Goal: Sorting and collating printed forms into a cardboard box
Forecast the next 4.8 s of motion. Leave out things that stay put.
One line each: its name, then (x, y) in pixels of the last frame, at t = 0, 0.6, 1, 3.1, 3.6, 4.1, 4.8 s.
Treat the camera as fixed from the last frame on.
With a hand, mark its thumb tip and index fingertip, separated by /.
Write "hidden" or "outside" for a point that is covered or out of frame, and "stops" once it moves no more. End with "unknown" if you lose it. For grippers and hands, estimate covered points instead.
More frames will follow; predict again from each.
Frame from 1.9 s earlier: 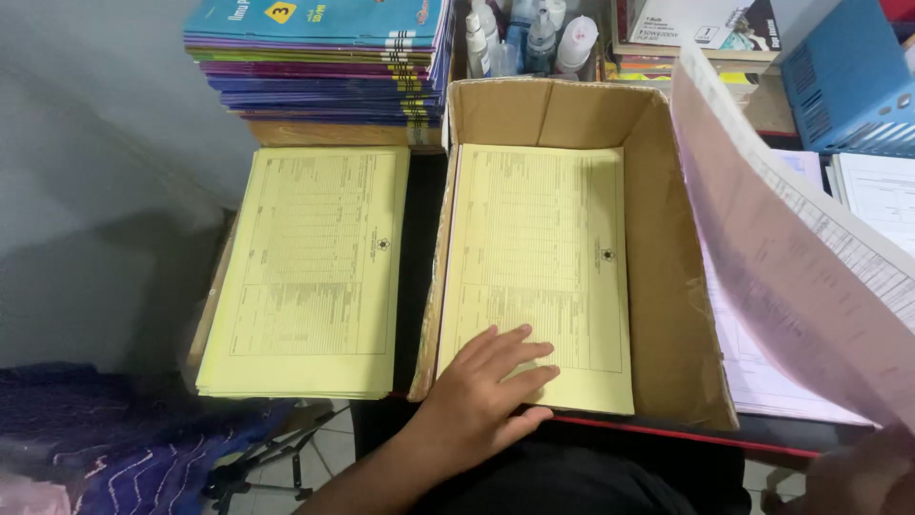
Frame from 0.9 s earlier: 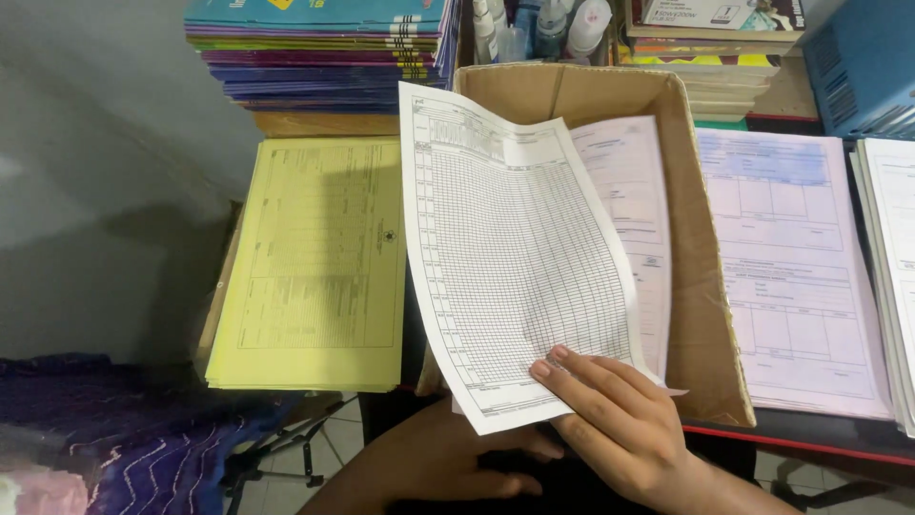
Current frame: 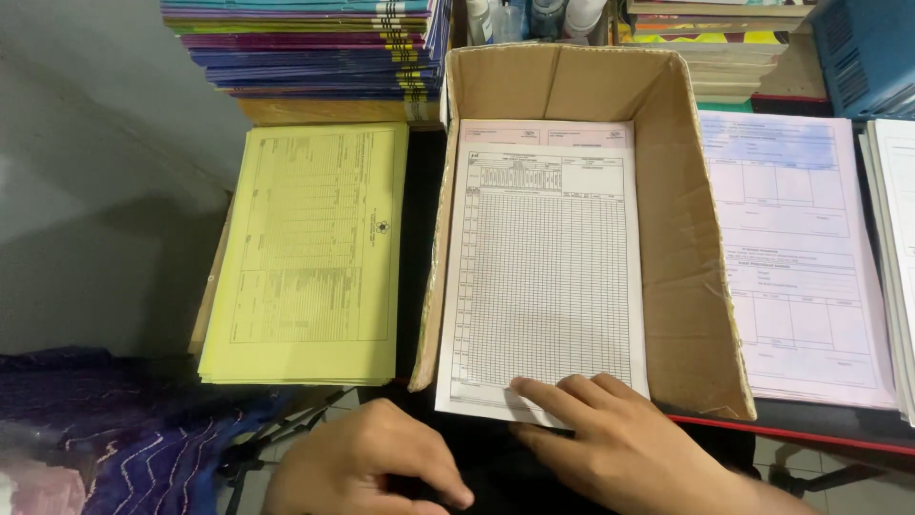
cardboard box: (575, 229) (575, 229) (576, 226) (607, 212) (605, 214) (601, 216) (610, 211)
white grid form: (540, 282) (538, 252) (559, 249) stops
white four-panel form: (898, 243) (898, 243) (898, 243) hidden hidden (791, 281) (782, 272)
left hand: outside/(469, 499) (389, 434)/(381, 373) (434, 394)/(387, 283) (465, 361)/(430, 271) (469, 360)/(433, 270) (477, 365)/(438, 273) (483, 359)/(448, 272)
right hand: (545, 450)/(517, 425) (537, 417)/(515, 368) (775, 405)/(846, 360) unknown

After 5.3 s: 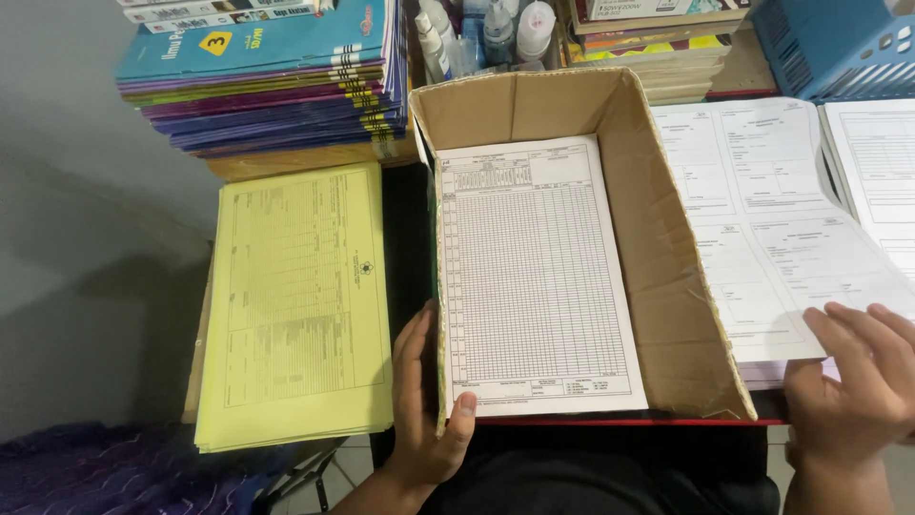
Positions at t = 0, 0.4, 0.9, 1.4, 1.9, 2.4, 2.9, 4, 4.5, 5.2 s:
white four-panel form: (751, 229) (737, 224) (736, 209) (736, 216) (739, 211) (743, 212) (744, 230) (757, 233) (753, 217) (760, 212)
pink form with blue band: (765, 373) (765, 373) (765, 373) (765, 373) (765, 373) (765, 373) (765, 373) (789, 361) (773, 314) (766, 316)
yellow printed form: (297, 300) (297, 300) (297, 300) (297, 300) (297, 300) (297, 300) (297, 300) (301, 300) (247, 301) (567, 261)
left hand: (469, 396)/(429, 313) (461, 396)/(425, 309) (462, 400)/(429, 312) (463, 399)/(434, 310) (455, 406)/(426, 317) (456, 405)/(427, 318) (461, 404)/(428, 318) (339, 442)/(341, 415) (196, 408)/(191, 417) (588, 392)/(598, 389)
right hand: (836, 334)/(813, 319) (817, 341)/(790, 310) (785, 341)/(776, 350) (803, 357)/(771, 345) (794, 347)/(770, 351) (805, 346)/(781, 346) (762, 391)/(775, 378) (824, 377)/(814, 357) (824, 341)/(825, 326) (821, 336)/(815, 317)

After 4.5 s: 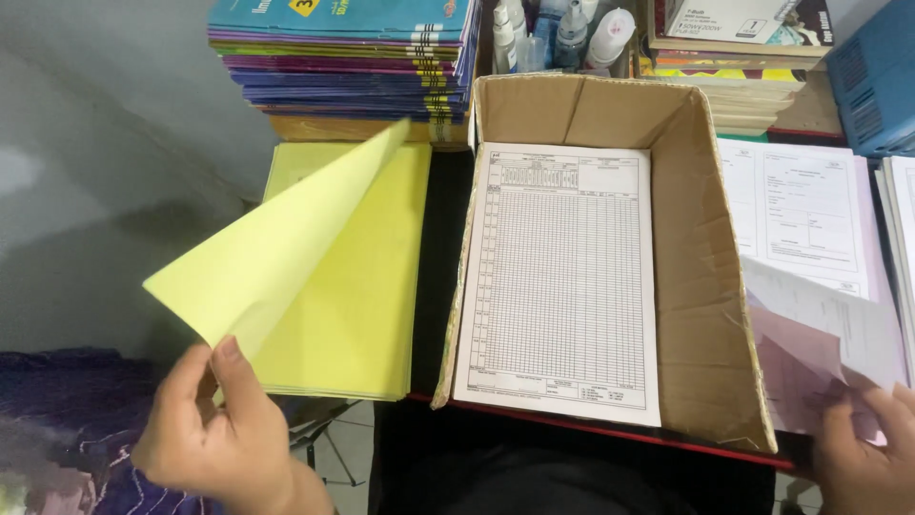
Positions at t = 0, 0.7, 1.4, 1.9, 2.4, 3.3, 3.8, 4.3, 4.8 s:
white four-panel form: (789, 257) (797, 252) (722, 256) (646, 260) (563, 255) (576, 236) (566, 264) (554, 270) (560, 269)
pink form with blue band: (793, 358) (786, 357) (698, 396) (589, 444) (686, 335) (544, 326) (491, 170) hidden hidden
yellow printed form: (286, 250) (598, 264) (566, 272) (498, 251) (498, 251) (498, 251) hidden hidden hidden
left hand: (229, 338)/(222, 345) (598, 393)/(609, 392) (559, 412)/(573, 382) (555, 417)/(565, 386) (551, 504)/(566, 459) (547, 432)/(569, 405) (538, 433)/(556, 390) outside/(443, 499) (414, 406)/(389, 302)

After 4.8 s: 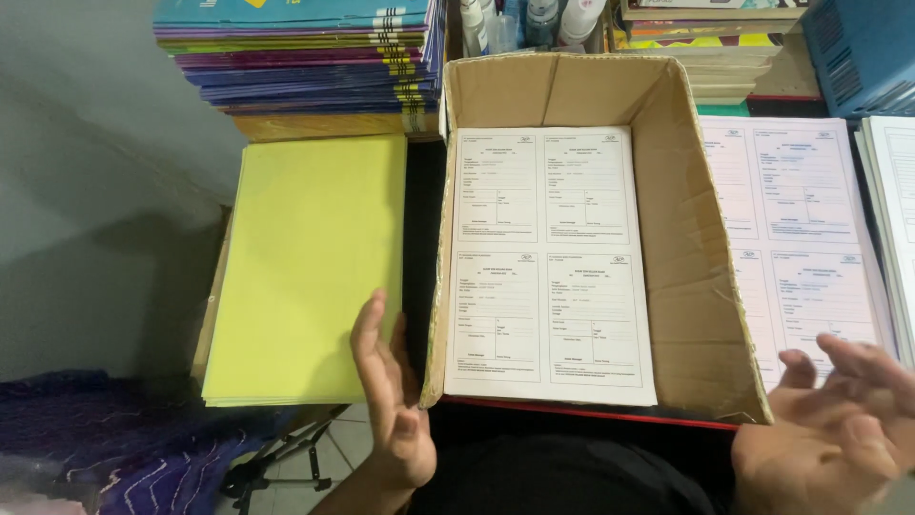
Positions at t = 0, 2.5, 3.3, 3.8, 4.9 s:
white two-table form: (896, 229) hidden (816, 241) (797, 233) (781, 227)
pink four-panel form: (786, 253) (786, 253) (786, 253) (786, 253) (813, 345)
left hand: (404, 415)/(371, 308) (491, 388)/(428, 299) (482, 385)/(427, 296) (480, 390)/(425, 296) (354, 411)/(352, 365)

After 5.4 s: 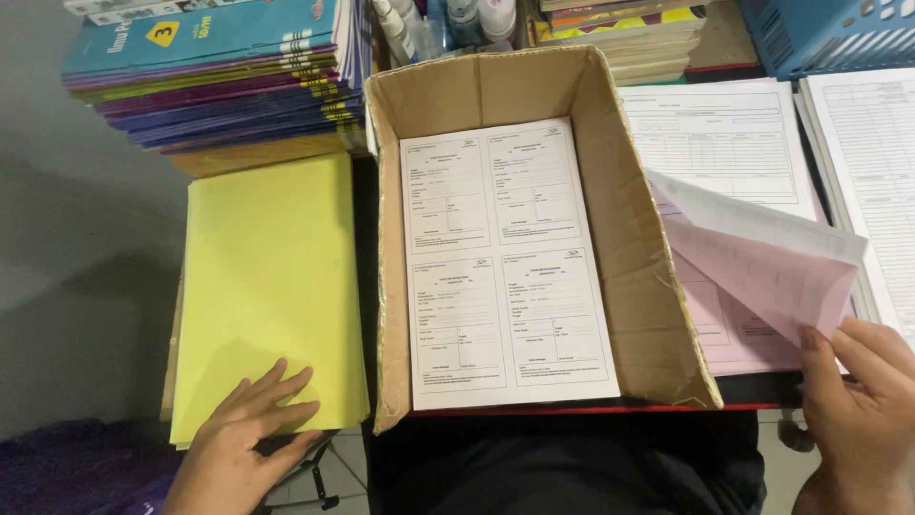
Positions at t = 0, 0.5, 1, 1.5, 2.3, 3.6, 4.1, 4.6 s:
white two-table form: (722, 179) (730, 192) (735, 188) (737, 194) (745, 163) (483, 243) (475, 267) (468, 278)
pink four-panel form: (758, 279) (725, 297) (725, 303) (736, 297) (765, 257) (400, 420) (365, 423) (375, 176)
blank yellow sheet: (269, 293) (262, 294) (269, 288) (496, 249) (496, 266) (431, 149) stops
left hand: (315, 439)/(320, 408) (255, 392)/(249, 390) (349, 403)/(341, 406) (564, 375)/(581, 375) (537, 416)/(549, 355) unknown
right hand: (812, 326)/(803, 331) (777, 318)/(771, 325) (768, 310)/(767, 333) (781, 310)/(779, 323) (831, 307)/(831, 315) (524, 400)/(503, 385) (509, 425)/(487, 406) (515, 451)/(505, 443)

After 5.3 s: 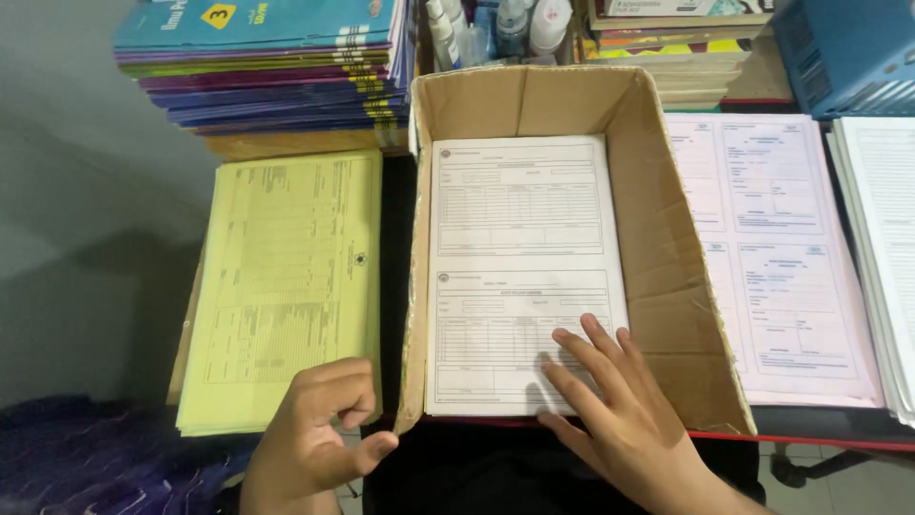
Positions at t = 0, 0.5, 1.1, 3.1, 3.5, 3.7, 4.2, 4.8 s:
cardboard box: (558, 246) (549, 251) (539, 260) (545, 260) (548, 257) stops
white lined checklist form: (884, 250) (884, 250) (884, 250) hidden (876, 289) (801, 278) (758, 275) (757, 269)
left hand: (394, 431)/(342, 431) (410, 449)/(406, 329) (436, 400)/(397, 319) (430, 406)/(404, 322) (431, 402)/(405, 324) (434, 401)/(410, 320) (434, 401)/(408, 322) (358, 402)/(338, 385)
right hand: (545, 412)/(548, 368) (718, 438)/(722, 378) (901, 374)/outside unknown

